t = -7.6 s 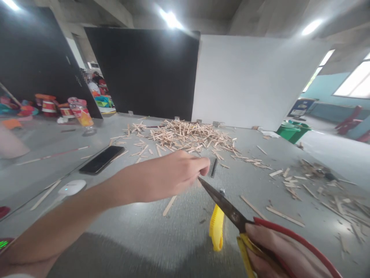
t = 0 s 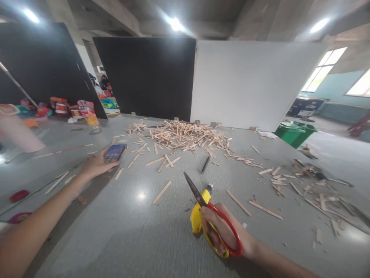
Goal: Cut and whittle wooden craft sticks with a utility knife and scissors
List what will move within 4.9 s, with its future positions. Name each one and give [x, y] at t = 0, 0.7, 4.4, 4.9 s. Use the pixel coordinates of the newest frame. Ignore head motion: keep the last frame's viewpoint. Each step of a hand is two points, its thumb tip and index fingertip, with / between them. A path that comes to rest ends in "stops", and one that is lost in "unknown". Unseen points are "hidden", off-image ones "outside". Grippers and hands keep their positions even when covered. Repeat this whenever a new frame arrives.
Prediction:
right hand: [201, 204]/[208, 234] [201, 204]/[208, 233] [200, 210]/[212, 240] [200, 210]/[214, 240]

